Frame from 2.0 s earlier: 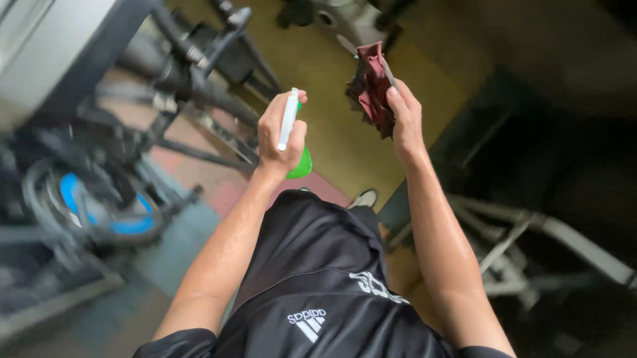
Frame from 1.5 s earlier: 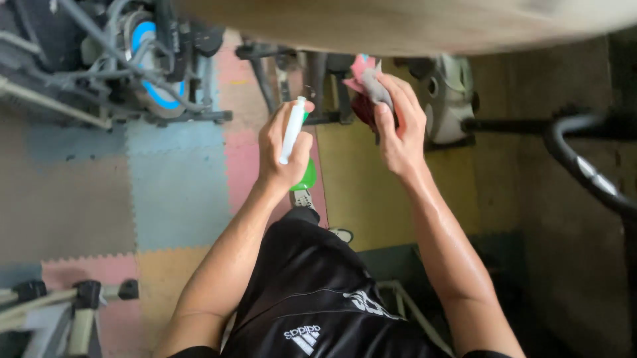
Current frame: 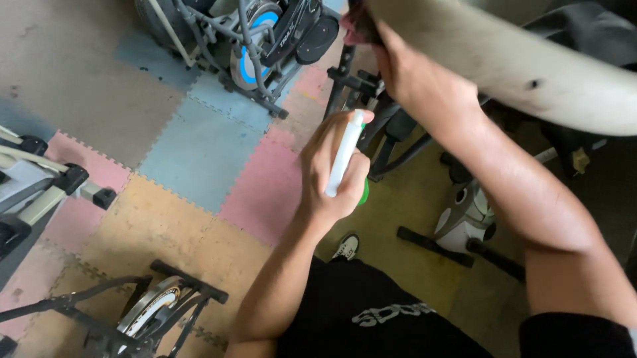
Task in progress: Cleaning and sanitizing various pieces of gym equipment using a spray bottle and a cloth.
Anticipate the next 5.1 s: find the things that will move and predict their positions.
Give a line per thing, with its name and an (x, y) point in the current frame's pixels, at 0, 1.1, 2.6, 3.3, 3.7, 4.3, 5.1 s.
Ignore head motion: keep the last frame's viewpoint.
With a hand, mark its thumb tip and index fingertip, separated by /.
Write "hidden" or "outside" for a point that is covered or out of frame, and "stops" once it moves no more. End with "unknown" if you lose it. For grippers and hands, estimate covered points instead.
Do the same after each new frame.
green spray bottle with white nozzle: (350, 164) (294, 143) (255, 65) (278, 75) (280, 83) (276, 87) (315, 126)
maroon and grey cleaning cloth: (360, 26) (382, 36) (341, 16) (341, 28) (354, 69) (361, 85) (351, 84)
left hand: (352, 153)/(363, 118) (300, 129)/(304, 103) (263, 57)/(272, 35) (289, 68)/(299, 48) (291, 75)/(301, 58) (284, 82)/(293, 61) (326, 113)/(318, 114)
right hand: (383, 39)/outside (369, 63)/(371, 46) (334, 41)/(328, 11) (357, 17)/outside (344, 78)/(358, 63) (357, 77)/(362, 83) (355, 83)/(355, 79)

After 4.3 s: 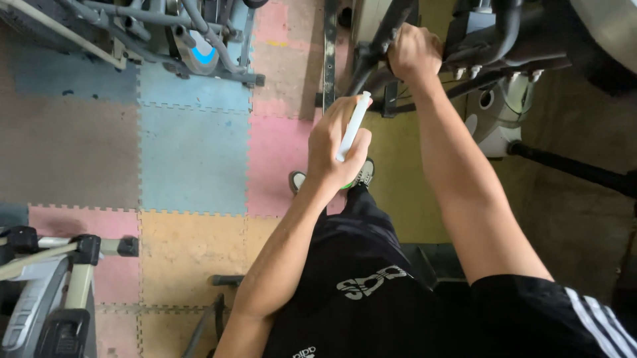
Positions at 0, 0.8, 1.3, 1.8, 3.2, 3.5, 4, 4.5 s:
green spray bottle with white nozzle: (352, 142) (367, 128) (361, 156) (347, 178) (335, 172) (334, 173) (338, 175) (351, 186)
maroon and grey cleaning cloth: (400, 48) (411, 69) (365, 71) (350, 88) (340, 114) (341, 110) (334, 122) (348, 109)
left hand: (359, 129)/(364, 99) (374, 108)/(364, 111) (367, 143)/(351, 129) (349, 166)/(335, 155) (338, 160)/(324, 156) (336, 162)/(324, 157) (342, 163)/(328, 158) (356, 171)/(342, 164)
right hand: (393, 40)/(399, 43) (419, 68)/(416, 60) (371, 97)/(353, 81) (351, 101)/(343, 92) (345, 118)/(337, 114) (345, 118)/(337, 112) (345, 131)/(332, 125) (361, 118)/(343, 110)

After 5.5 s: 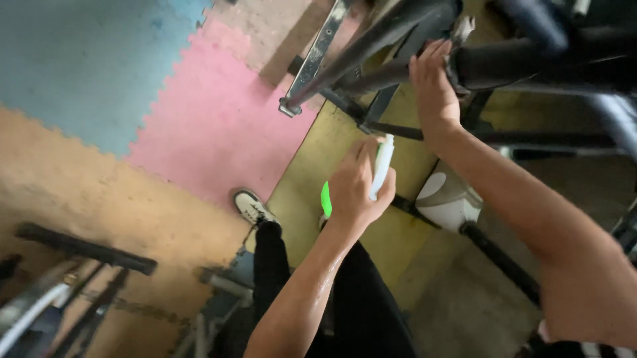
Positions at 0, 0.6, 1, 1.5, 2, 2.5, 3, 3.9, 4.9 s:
green spray bottle with white nozzle: (360, 180) (353, 181) (360, 174) (348, 168) (334, 160) (326, 156) (326, 150) (320, 148) (322, 165)
maroon and grey cleaning cloth: (448, 58) (401, 61) (391, 66) (395, 58) (354, 88) (351, 86) (350, 92) hidden (353, 130)
left hand: (386, 167)/(382, 141) (371, 169)/(364, 149) (377, 163)/(370, 142) (363, 158)/(356, 140) (341, 152)/(336, 139) (333, 146)/(328, 134) (334, 139)/(327, 128) (329, 139)/(320, 127) (333, 155)/(325, 143)
right hand: (442, 93)/(415, 52) (404, 92)/(386, 70) (392, 91)/(379, 69) (402, 80)/(388, 53) (357, 100)/(344, 90) (367, 104)/(351, 87) (349, 97)/(345, 86) (331, 100)/(329, 91) (357, 141)/(360, 121)

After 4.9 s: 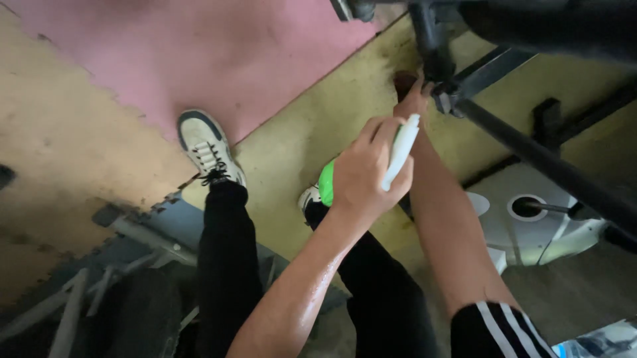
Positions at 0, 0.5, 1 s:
green spray bottle with white nozzle: (370, 165) outside (429, 300)
maroon and grey cleaning cloth: (406, 85) (435, 158) (547, 162)
left hand: (405, 155)/(402, 122) outside/(527, 322) (492, 301)/(495, 262)
right hand: (404, 104)/(424, 74) (441, 181)/(453, 144) (517, 172)/(522, 135)

